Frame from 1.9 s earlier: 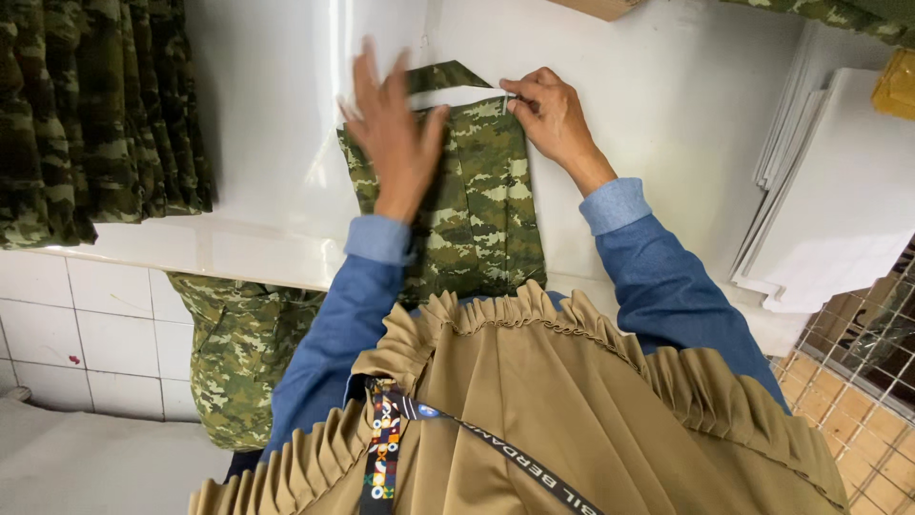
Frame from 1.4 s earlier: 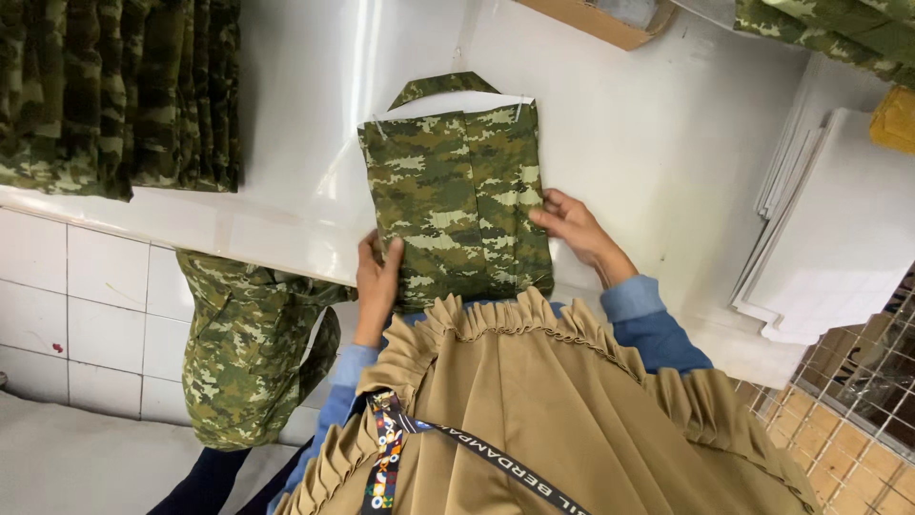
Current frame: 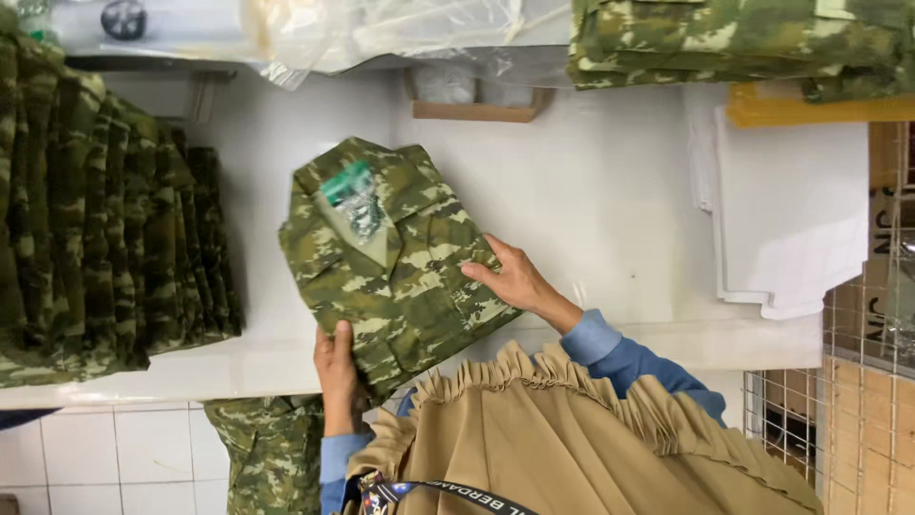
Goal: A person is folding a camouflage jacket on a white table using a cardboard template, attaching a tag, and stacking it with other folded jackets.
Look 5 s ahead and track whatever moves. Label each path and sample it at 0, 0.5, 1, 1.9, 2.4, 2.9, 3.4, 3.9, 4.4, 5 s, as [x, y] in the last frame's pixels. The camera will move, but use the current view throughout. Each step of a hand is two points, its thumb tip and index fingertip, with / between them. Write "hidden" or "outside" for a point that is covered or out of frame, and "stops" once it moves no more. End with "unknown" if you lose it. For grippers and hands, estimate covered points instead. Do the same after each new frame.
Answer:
camouflage jacket: [397, 265] [517, 209] [805, 74] hidden hidden hidden hidden hidden hidden hidden
camouflage jacket: [272, 455] [272, 455] [272, 455] [310, 400] [287, 396] outside [472, 455] [535, 318] [538, 302] [537, 292]

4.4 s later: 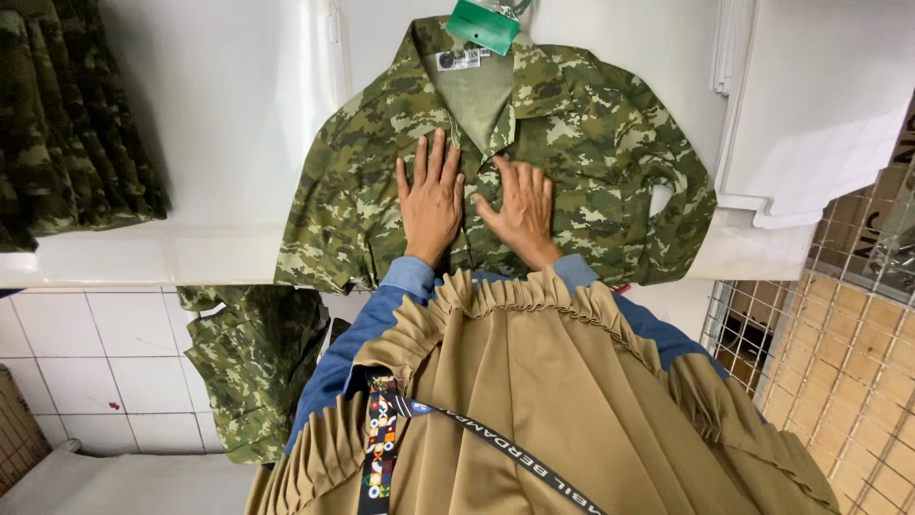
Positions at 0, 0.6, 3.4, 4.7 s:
camouflage jacket: [486, 193] [485, 180] [349, 304] [410, 154]
right hand: [471, 205]/[494, 159] [484, 159]/[497, 171] [284, 369]/[279, 339] [370, 62]/[387, 19]

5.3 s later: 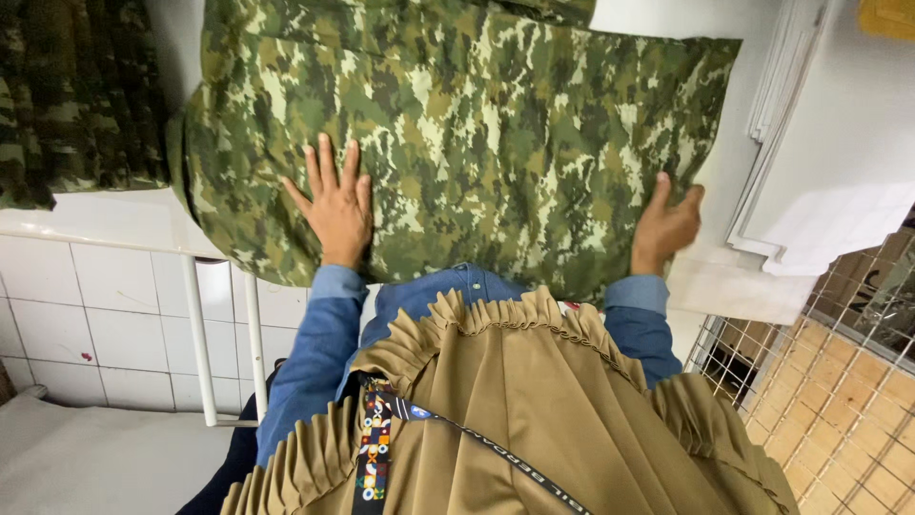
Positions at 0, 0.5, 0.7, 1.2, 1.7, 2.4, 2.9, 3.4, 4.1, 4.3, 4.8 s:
camouflage jacket: [457, 157] [474, 151] [487, 130] [473, 132] [489, 106] [470, 141] [466, 131] [450, 110] [450, 110] [450, 110] [539, 103]
white cardboard template: [851, 143] [851, 143] [851, 143] [851, 143] [851, 143] [851, 143] [851, 143] [836, 193] [636, 190] [512, 185] [387, 141]
left hand: [369, 182]/[353, 146] [369, 170]/[354, 135] [371, 172]/[353, 137] [231, 245]/[251, 255] [216, 216]/[222, 243] [310, 87]/[281, 59] [548, 193]/[549, 151] [557, 198]/[551, 151] [531, 279]/[510, 295] [355, 234]/[369, 248] [185, 231]/[177, 218]
right hand: [672, 177]/[695, 189] [698, 165]/[706, 183] [672, 153]/[710, 135] outside [192, 54]/outside [596, 140]/[634, 105] [779, 196]/[860, 186] [790, 216]/[840, 186] [692, 197]/[803, 177] [603, 203]/[607, 202] [433, 179]/[457, 181]

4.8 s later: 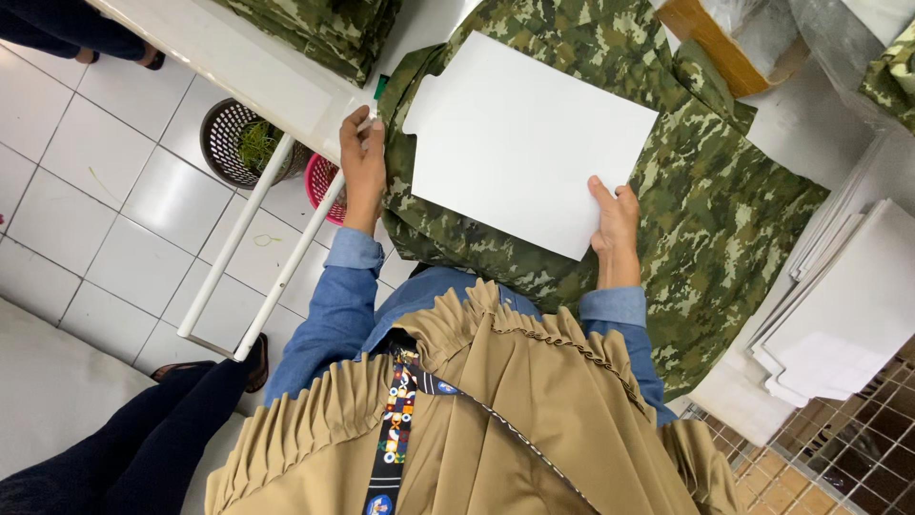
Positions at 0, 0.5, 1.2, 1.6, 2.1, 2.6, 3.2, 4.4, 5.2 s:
camouflage jacket: [629, 179] [618, 169] [631, 174] [614, 185] [622, 209] [622, 209] [622, 209] [656, 158] [607, 204]
white cardboard template: [526, 146] [508, 131] [523, 140] [497, 146] [505, 145] [498, 147] [499, 146] [445, 112] [445, 112]
left hand: [378, 124]/[368, 112] [368, 100]/[349, 74] [381, 130]/[378, 113] [405, 130]/[389, 97] [423, 130]/[413, 82] [469, 148]/[478, 105] [504, 170]/[515, 128] [517, 185]/[518, 135] [495, 133]/[510, 116]
right hand: [590, 181]/[604, 192] [570, 166]/[582, 172] [588, 176]/[613, 189] [550, 204]/[564, 221] [550, 200]/[569, 225] [568, 219]/[568, 226] [568, 224]/[571, 217] [804, 128]/[797, 118] [505, 182]/[514, 174]

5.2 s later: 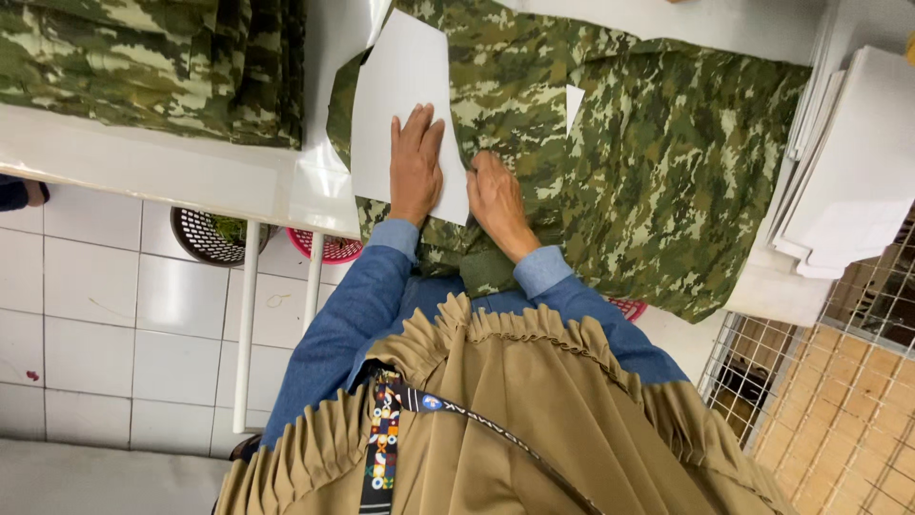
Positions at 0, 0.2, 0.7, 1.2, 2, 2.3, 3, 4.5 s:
camouflage jacket: [572, 164] [571, 179] [570, 171] [591, 184] [597, 184] [595, 184] [606, 166] [574, 203]
left hand: [436, 137]/[445, 113] [453, 141]/[434, 137] [427, 125]/[427, 131] [589, 174]/[560, 104] [560, 160]/[570, 129] [549, 159]/[550, 152] [551, 140]/[552, 137] [485, 196]/[480, 150]
right hand: [464, 180]/[470, 168] [466, 258]/[468, 255] [455, 140]/[441, 105] [503, 236]/[487, 218] [791, 190]/[779, 163] [712, 210]/[733, 181] [601, 116]/[614, 70] [563, 293]/[588, 290]

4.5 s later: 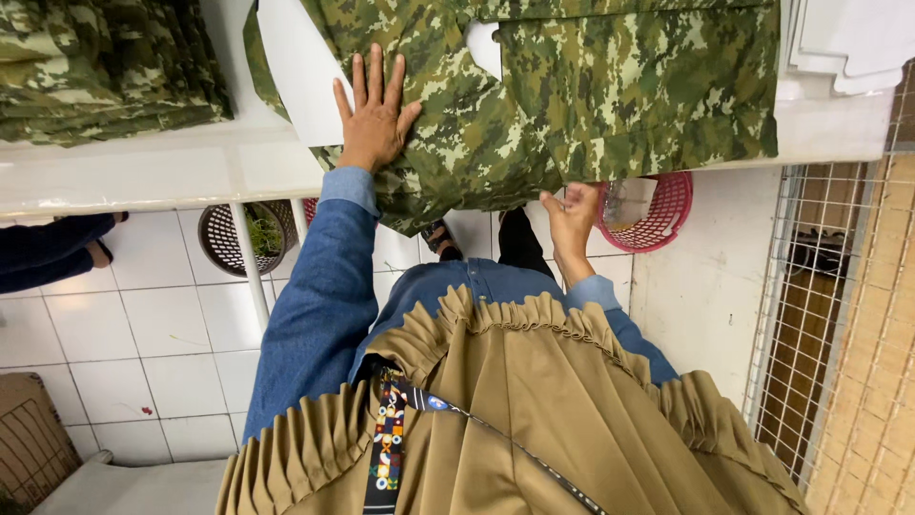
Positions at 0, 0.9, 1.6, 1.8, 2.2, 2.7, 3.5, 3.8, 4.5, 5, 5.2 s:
camouflage jacket: [529, 93] [538, 86] [519, 60] [516, 52] [505, 52] [522, 62] [499, 39] [485, 42] [504, 18] [519, 58] [512, 58]
left hand: [423, 111]/[403, 61] [385, 131]/[425, 108] [399, 105]/[389, 129] [394, 104]/[384, 128] [381, 125]/[366, 129] [388, 121]/[379, 89] [363, 114]/[354, 93] [363, 107]/[351, 109] [350, 113]/[338, 108] [476, 95]/[490, 57] [470, 99]/[478, 81]
right hand: [543, 195]/[572, 185] [613, 119]/[587, 102] [603, 4]/outside [553, 19]/outside [385, 69]/[383, 8] [467, 223]/[490, 208] outside outside [451, 47]/[481, 47] [493, 110]/[491, 80] [590, 152]/[581, 117]

